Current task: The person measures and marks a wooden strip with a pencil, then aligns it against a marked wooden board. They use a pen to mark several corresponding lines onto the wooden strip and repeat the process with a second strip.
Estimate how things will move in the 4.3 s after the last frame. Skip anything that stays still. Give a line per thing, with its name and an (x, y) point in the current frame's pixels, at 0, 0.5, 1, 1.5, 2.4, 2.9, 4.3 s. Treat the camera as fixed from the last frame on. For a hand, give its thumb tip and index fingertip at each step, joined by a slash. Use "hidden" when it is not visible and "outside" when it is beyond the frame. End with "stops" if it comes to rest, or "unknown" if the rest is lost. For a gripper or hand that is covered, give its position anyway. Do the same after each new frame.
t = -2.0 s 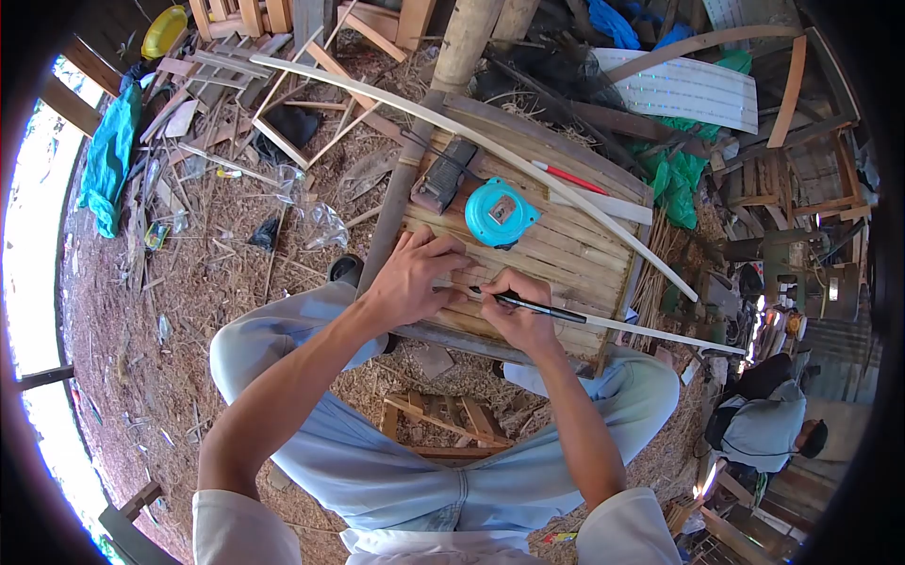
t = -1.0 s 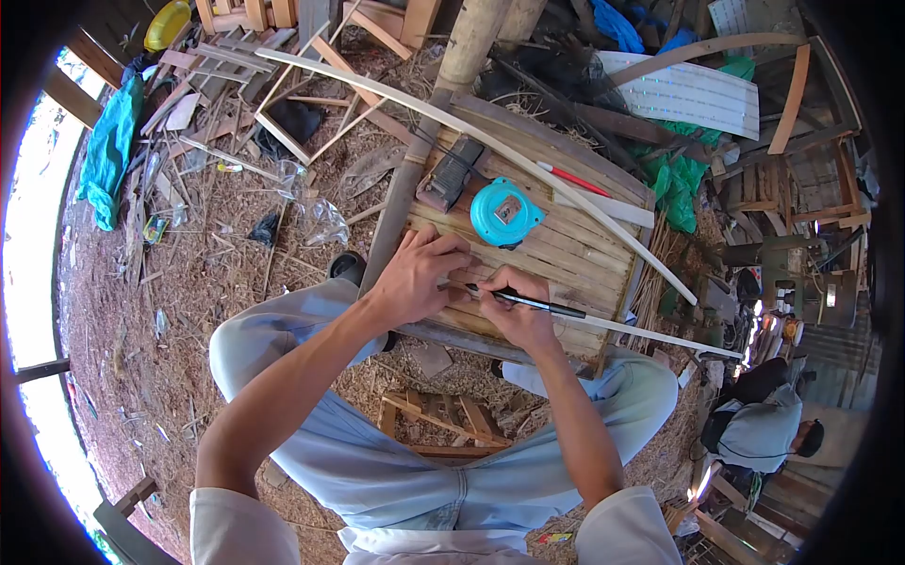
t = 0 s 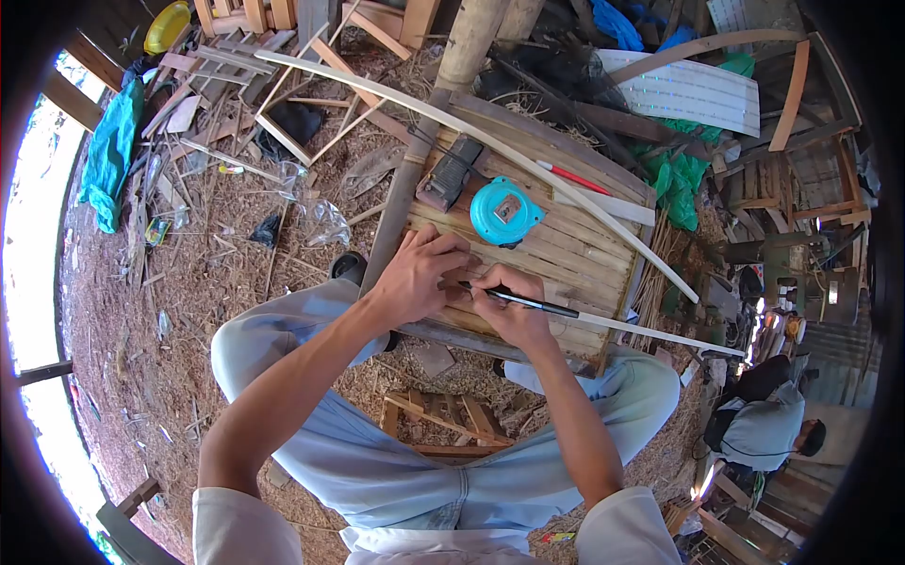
left hand: (456, 293)/(468, 264) (455, 292)/(469, 264) (461, 296)/(468, 246) (452, 292)/(464, 235) (430, 286)/(435, 234) stops
right hand: (476, 286)/(481, 285) (474, 290)/(482, 285) (486, 298)/(496, 270) (490, 293)/(501, 271) (471, 281)/(476, 280) (472, 284)/(475, 282) (465, 282)/(469, 278)

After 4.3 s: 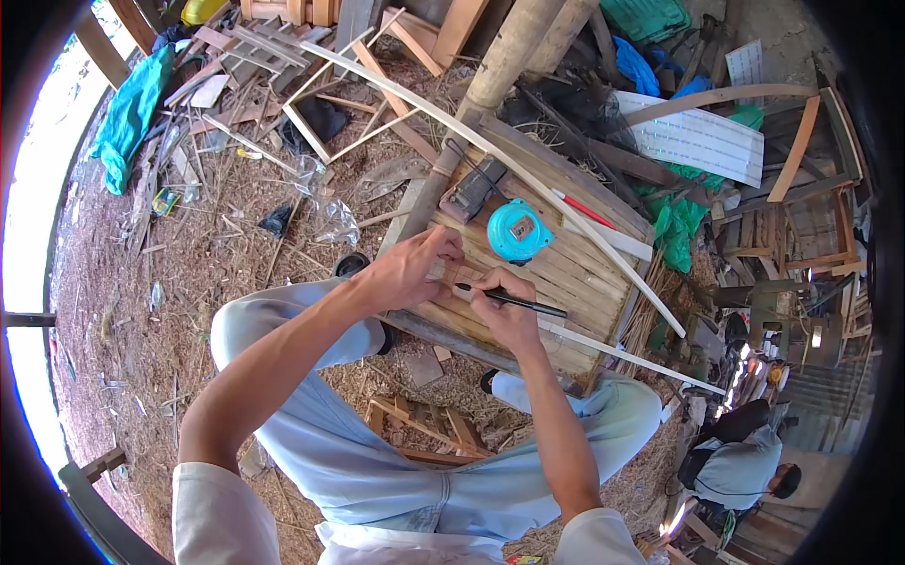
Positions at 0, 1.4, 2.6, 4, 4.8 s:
black pen: (513, 301) (504, 301) (499, 297) (497, 296) (490, 295)
left hand: (438, 289)/(452, 240) (440, 287)/(451, 243) (434, 288)/(447, 245) (424, 284)/(436, 239) (416, 272)/(437, 233)
right hand: (474, 291)/(478, 289) (467, 290)/(469, 287) (459, 285)/(466, 283) (456, 283)/(464, 283) (450, 284)/(460, 282)

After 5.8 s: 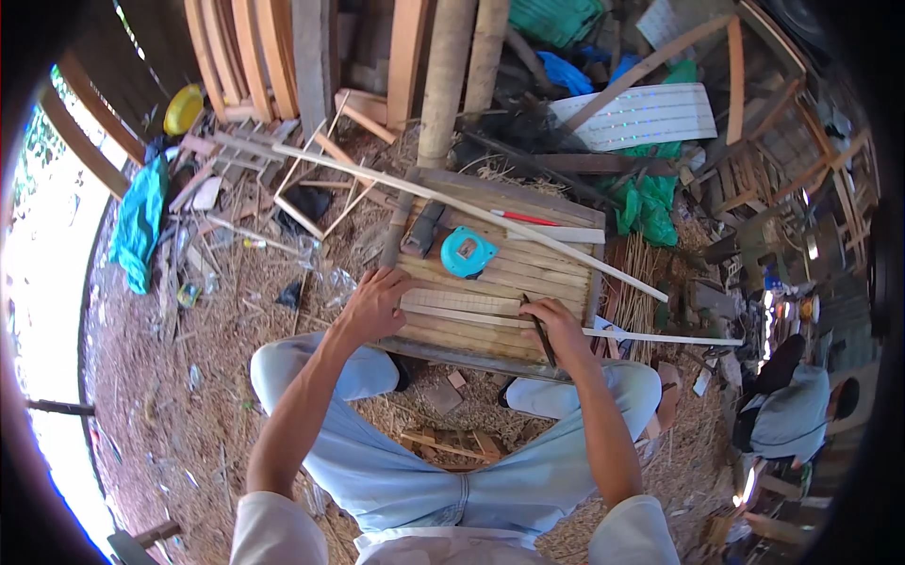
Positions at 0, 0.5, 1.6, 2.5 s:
black pen: (540, 331) (538, 331) (540, 324) (558, 295)
long thin pale wooden strip: (566, 331) (583, 331) (536, 314) (534, 289)
left hand: (396, 308)/(417, 282) (411, 309)/(425, 280) (357, 268)/(359, 256) (413, 287)/(414, 268)
right hand: (525, 332)/(526, 308) (525, 329)/(529, 310) (547, 318)/(540, 298) (556, 287)/(555, 268)

